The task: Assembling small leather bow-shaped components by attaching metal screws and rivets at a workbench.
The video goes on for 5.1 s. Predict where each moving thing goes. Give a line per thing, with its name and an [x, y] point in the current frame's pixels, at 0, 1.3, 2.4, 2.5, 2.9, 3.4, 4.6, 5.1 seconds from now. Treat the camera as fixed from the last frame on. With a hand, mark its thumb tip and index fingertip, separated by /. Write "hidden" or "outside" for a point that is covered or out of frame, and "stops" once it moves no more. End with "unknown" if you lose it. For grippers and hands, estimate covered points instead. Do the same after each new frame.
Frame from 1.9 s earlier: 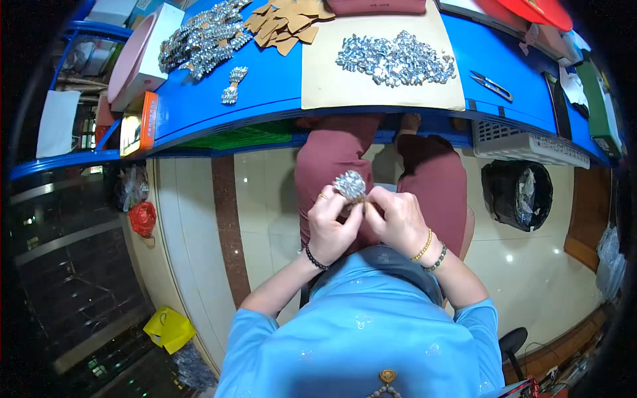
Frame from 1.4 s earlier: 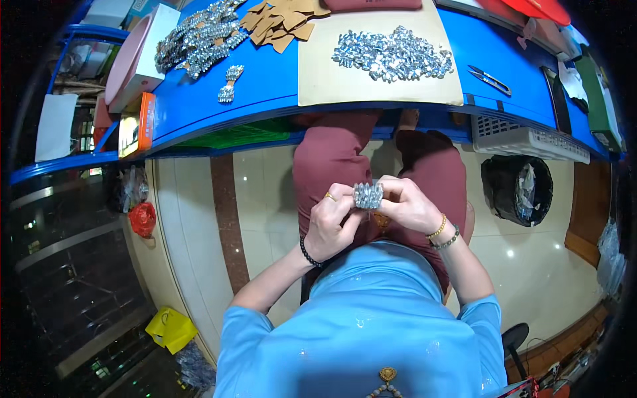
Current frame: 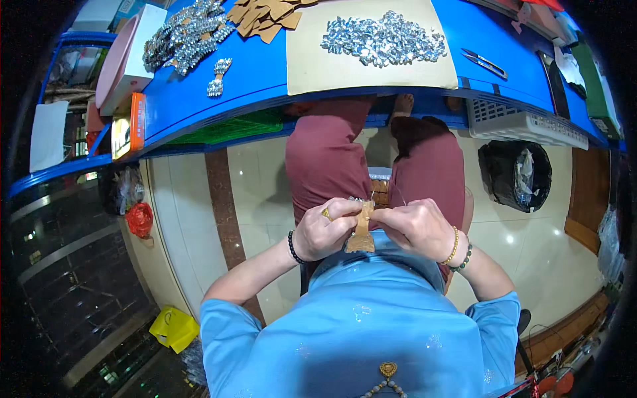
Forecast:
rhinestone-covered tan leather bow: [363, 224] [372, 219] [357, 194] [342, 183] [355, 182] [355, 182] [375, 201] [370, 202]
sewing needle with clear thread: hidden hidden hidden hidden hidden [366, 197] [386, 224] [419, 178]
left hand: [354, 222]/[356, 217] [364, 229]/[370, 228] [358, 206]/[354, 202] [347, 200]/[340, 196] [356, 196]/[353, 194] [356, 196]/[351, 194] [363, 210]/[368, 201] [352, 217]/[356, 209]
right hand: [390, 227]/[380, 217] [383, 229]/[382, 229] [403, 210]/[404, 212] [473, 175]/[469, 178] [374, 202]/[376, 198] [373, 200]/[374, 196] [378, 202]/[377, 205] [445, 149]/[440, 154]

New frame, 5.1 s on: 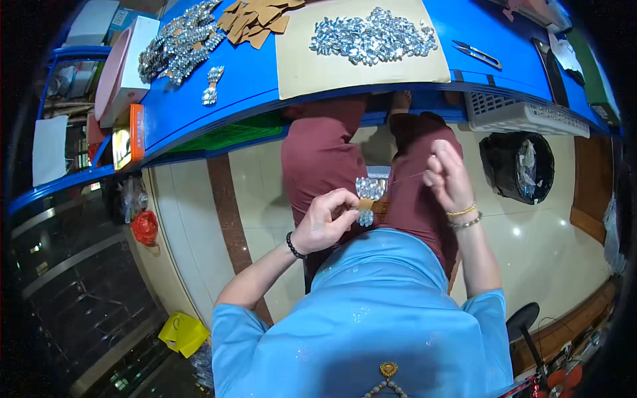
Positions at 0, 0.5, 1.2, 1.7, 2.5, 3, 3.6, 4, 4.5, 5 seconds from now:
rhinestone-covered tan leather bow: [367, 202] [372, 218] [366, 222] [366, 223] [375, 216] [369, 204] [349, 187] [352, 182] [354, 183] [374, 204]
sewing needle with clear thread: [416, 175] hidden hidden hidden hidden hidden [390, 171] [389, 189] [387, 208] [385, 225]
left hand: [350, 218]/[354, 210] [360, 229]/[364, 225] [355, 226]/[356, 224] [354, 230]/[357, 226] [363, 222]/[369, 222] [365, 213]/[365, 212] [346, 203]/[343, 197] [351, 200]/[347, 195] [352, 201]/[351, 198] [354, 210]/[364, 205]
right hand: [442, 145]/[437, 150] [392, 206]/[392, 202] [386, 233]/[379, 224] [384, 232]/[378, 226] [380, 225]/[378, 229] [386, 206]/[382, 195] [411, 177]/[413, 181] [369, 204]/[368, 198] [368, 203]/[369, 199] [386, 193]/[383, 190]

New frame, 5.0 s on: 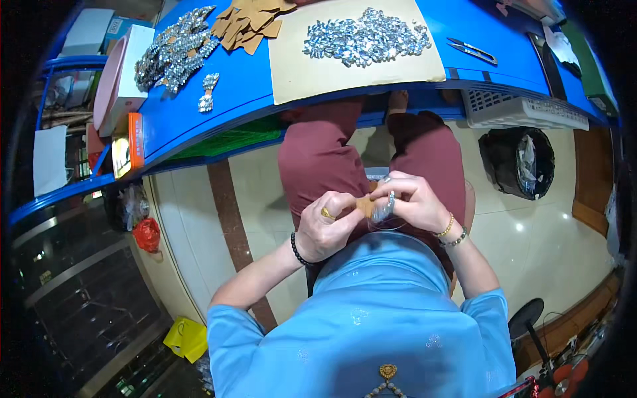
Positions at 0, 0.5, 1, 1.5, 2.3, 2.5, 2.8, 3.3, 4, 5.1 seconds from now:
rhinestone-covered tan leather bow: [372, 206] [373, 229] [375, 217] [363, 219] [363, 218] [371, 233] [378, 238] [377, 234] [372, 223] [362, 205]
sewing needle with clear thread: [384, 227] [407, 203] [426, 181] hidden hidden hidden hidden hidden [397, 201] hidden
left hand: [353, 213]/[362, 208] [359, 216]/[360, 212] [353, 228]/[358, 221] [352, 224]/[354, 219] [354, 227]/[355, 224] [359, 228]/[362, 219] [358, 225]/[361, 227] [356, 225]/[364, 228] [359, 220]/[363, 222] [350, 207]/[353, 205]
right hand: [384, 195]/[382, 192] [367, 208]/[370, 210] [452, 133]/[449, 140] [380, 226]/[377, 220] [382, 233]/[376, 228] [383, 230]/[375, 223] [381, 237]/[374, 232] [378, 238]/[373, 230] [417, 196]/[418, 188] [398, 199]/[401, 195]

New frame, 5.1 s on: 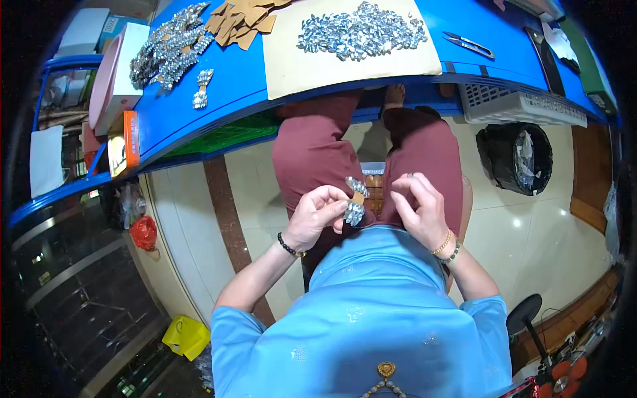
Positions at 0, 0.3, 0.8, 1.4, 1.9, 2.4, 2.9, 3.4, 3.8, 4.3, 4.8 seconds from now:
rhinestone-covered tan leather bow: [356, 200] [358, 214] [349, 183] [356, 192] [358, 192] [354, 185] [352, 200] [374, 223] [372, 229] [378, 225] [323, 218]
sewing needle with clear thread: hidden hidden [393, 200] hidden hidden hidden hidden hidden hidden hidden [374, 181]
left hand: [344, 201]/[348, 200] [350, 203]/[353, 202] [335, 196]/[334, 193] [342, 200]/[347, 198] [345, 203]/[348, 200] [347, 204]/[347, 200] [346, 213]/[354, 206] [350, 223]/[358, 218] [348, 223]/[356, 221] [353, 226]/[356, 220] [307, 222]/[308, 218]
right hand: [393, 193]/[396, 189] [363, 211]/[360, 201] [421, 194]/[419, 195] [365, 206]/[367, 205] [368, 208]/[371, 207] [362, 205]/[370, 207] [370, 194]/[371, 189] [372, 176]/[373, 180] [358, 216]/[360, 216] [378, 159]/[373, 165] [406, 137]/[400, 143]

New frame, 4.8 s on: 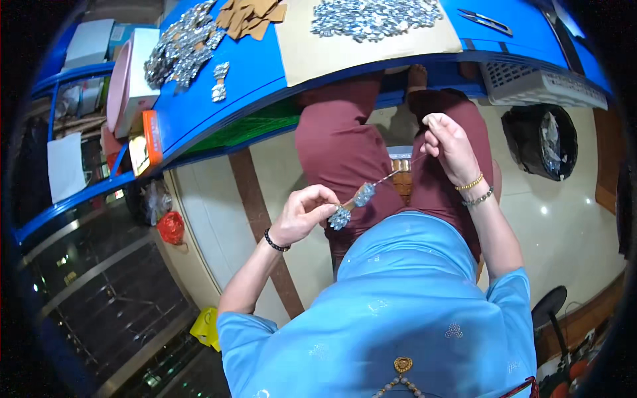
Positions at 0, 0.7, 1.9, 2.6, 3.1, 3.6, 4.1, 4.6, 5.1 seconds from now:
rhinestone-covered tan leather bow: [351, 205] [327, 191] [348, 190] [351, 190] [351, 189] [358, 195] [360, 192] [365, 192] [373, 185]
sewing needle with clear thread: [402, 165] [387, 147] [372, 213] [370, 206] [371, 216] [372, 219] [372, 218] hidden hidden
left hand: [335, 209]/[336, 204] [314, 200]/[310, 184] [350, 202]/[344, 184] [353, 202]/[349, 184] [355, 200]/[350, 182] [363, 206]/[358, 190] [365, 203]/[358, 185] [372, 205]/[367, 189] [376, 200]/[375, 177]
right hand: [432, 119]/[426, 125] [420, 112]/[416, 115] [370, 201]/[370, 199] [375, 204]/[371, 200] [372, 206]/[370, 201] [374, 208]/[375, 207] [378, 208]/[376, 195] [378, 196]/[375, 193] [381, 196]/[379, 191]

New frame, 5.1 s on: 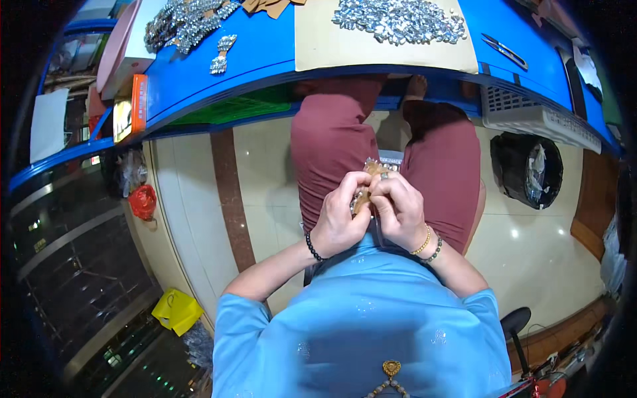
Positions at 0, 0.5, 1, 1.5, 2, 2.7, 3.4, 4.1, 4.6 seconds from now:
rhinestone-covered tan leather bow: [366, 187] [367, 190] [352, 193] [360, 192] [371, 193] [368, 199] [366, 185] [371, 202] [372, 191]
sewing needle with clear thread: hidden hidden [429, 193] [405, 182] hidden hidden hidden hidden hidden
left hand: [366, 202]/[369, 179] [366, 207]/[366, 182] [354, 205]/[356, 183] [360, 206]/[361, 183] [369, 207]/[369, 181] [370, 208]/[375, 184] [368, 195]/[362, 171] [369, 211]/[373, 197] [373, 192]/[374, 198]
right hand: [373, 199]/[372, 193] [378, 199]/[381, 196] [468, 160]/[465, 167] [422, 193]/[424, 195] [378, 196]/[378, 199] [383, 195]/[385, 190] [377, 219]/[382, 216] [448, 149]/[447, 156] [508, 55]/[518, 45]

